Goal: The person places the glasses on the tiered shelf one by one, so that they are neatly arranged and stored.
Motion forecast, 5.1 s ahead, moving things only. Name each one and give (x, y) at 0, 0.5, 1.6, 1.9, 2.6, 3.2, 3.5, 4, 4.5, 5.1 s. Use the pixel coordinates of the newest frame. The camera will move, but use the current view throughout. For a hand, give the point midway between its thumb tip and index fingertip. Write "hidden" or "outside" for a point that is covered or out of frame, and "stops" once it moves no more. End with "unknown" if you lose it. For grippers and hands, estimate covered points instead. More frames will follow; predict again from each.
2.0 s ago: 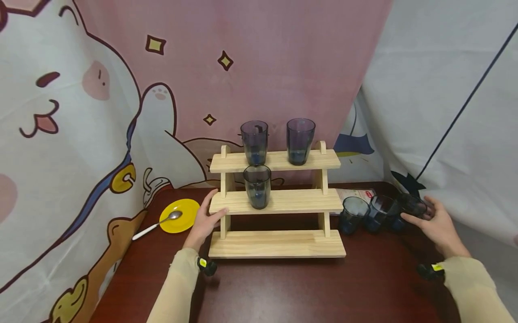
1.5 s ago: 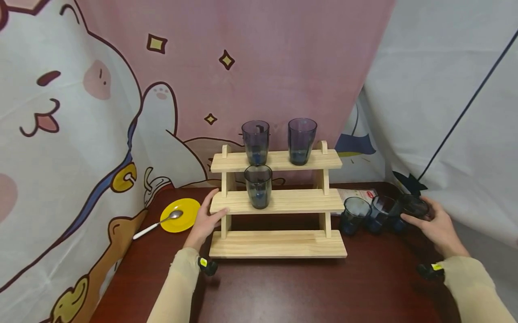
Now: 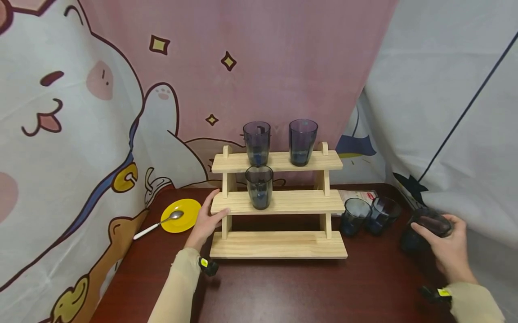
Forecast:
dark tinted glass: (425, 230) (433, 224) (356, 200) (341, 196) (320, 191) (310, 187) (308, 186) stops
right hand: (436, 221) (443, 213) (364, 188) (347, 185) (326, 179) (317, 174) stops

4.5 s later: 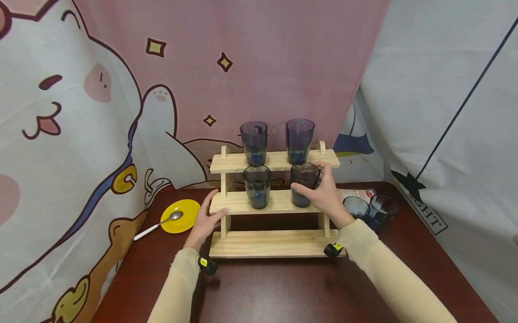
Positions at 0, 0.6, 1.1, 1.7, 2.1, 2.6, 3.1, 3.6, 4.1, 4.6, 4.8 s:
right hand: (309, 173) (311, 174) (337, 177) (370, 188) (387, 193) (393, 199) (392, 203) (389, 204) stops

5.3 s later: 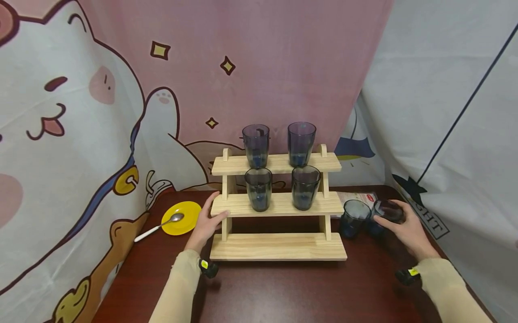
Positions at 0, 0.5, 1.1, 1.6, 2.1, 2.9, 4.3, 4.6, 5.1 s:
dark tinted glass: (385, 218) (389, 221) (395, 225) (401, 222) (389, 220) (344, 225) (279, 230) (275, 229) (270, 231)
right hand: (390, 209) (395, 212) (403, 213) (408, 210) (394, 207) (348, 215) (280, 223) (276, 222) (269, 224)

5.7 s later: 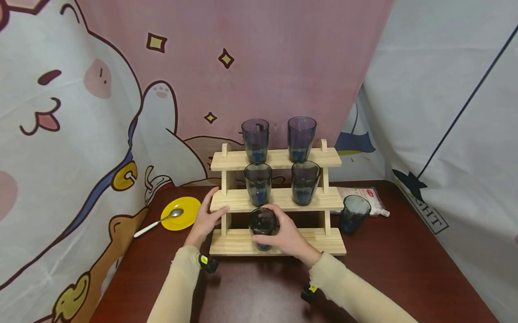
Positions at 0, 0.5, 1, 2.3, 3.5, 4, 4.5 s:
right hand: (262, 223) (261, 224) (261, 223) (343, 216) (364, 203) stops

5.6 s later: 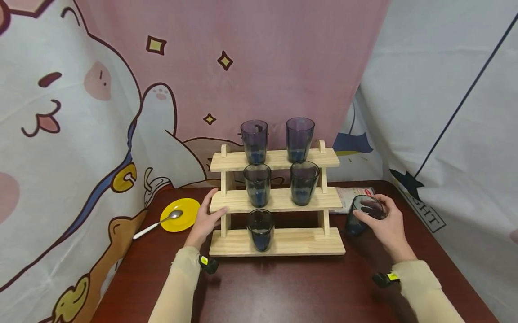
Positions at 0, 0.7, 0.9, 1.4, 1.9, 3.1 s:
dark tinted glass: (363, 215) (355, 221) (344, 223) (328, 224) (318, 225) (312, 228)
right hand: (371, 204) (358, 208) (349, 211) (332, 214) (323, 216) (315, 218)

